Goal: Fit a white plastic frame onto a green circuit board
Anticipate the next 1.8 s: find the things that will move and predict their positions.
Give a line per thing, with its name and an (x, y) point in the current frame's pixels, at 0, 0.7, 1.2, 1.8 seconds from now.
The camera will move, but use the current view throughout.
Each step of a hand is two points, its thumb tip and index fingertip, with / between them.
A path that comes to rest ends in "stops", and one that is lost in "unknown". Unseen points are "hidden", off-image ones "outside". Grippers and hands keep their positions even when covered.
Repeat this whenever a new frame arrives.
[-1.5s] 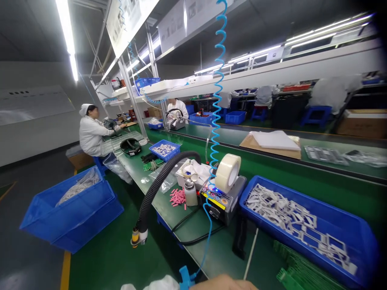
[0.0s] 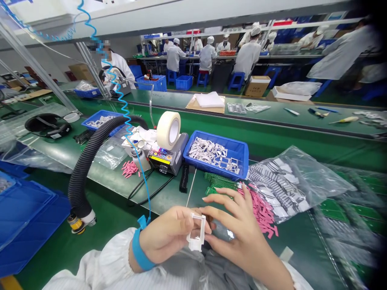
white plastic frame: (196, 232) (203, 214) (203, 208) (196, 209)
small dark LCD glass: (205, 225) (201, 214) (204, 206) (196, 209)
left hand: (193, 217)/(211, 234) (208, 224)/(202, 206) (210, 214)/(200, 205) (195, 210)/(195, 206)
right hand: (205, 229)/(201, 214) (220, 225)/(226, 217) (206, 214)/(213, 206) (236, 195)/(233, 191)

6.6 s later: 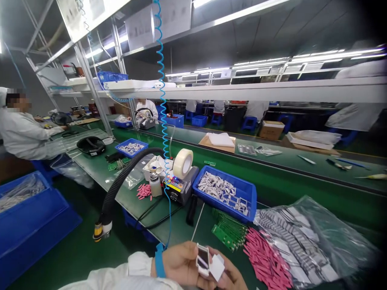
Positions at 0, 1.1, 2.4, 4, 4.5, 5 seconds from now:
white plastic frame: (203, 261) (233, 279) (215, 270) hidden hidden (229, 273)
white backlight panel: (217, 267) (235, 278) (215, 269) hidden hidden hidden
left hand: (200, 248)/(221, 260) (236, 255)/(241, 289) (216, 255)/(231, 273) unknown
right hand: (221, 273)/(210, 250) outside/(235, 280) (250, 254)/(250, 256) (233, 287)/(224, 269) unknown

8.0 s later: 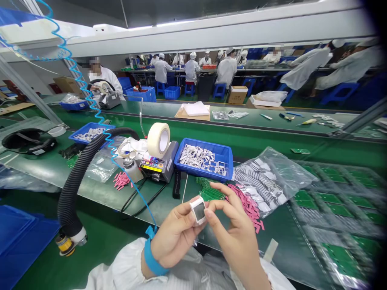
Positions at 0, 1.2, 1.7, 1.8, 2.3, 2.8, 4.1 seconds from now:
white plastic frame: (198, 210) (195, 214) (187, 204) (191, 205) (206, 225) (219, 244) (207, 240)
white backlight panel: hidden hidden hidden hidden hidden (219, 244) (208, 239)
left hand: (197, 214)/(201, 200) (197, 211)/(204, 206) (191, 207)/(191, 200) (192, 207)/(193, 200) (207, 226)/(211, 221) (215, 242)/(220, 229) (206, 230)/(210, 228)

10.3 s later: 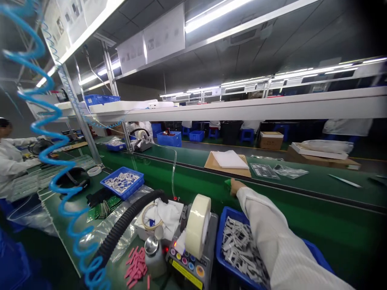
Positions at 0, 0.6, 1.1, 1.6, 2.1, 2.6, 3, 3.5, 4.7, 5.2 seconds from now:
stack of green circuit boards: (229, 184) outside outside outside outside outside outside outside outside outside
right hand: (224, 184)/(227, 183) outside outside outside outside outside outside unknown

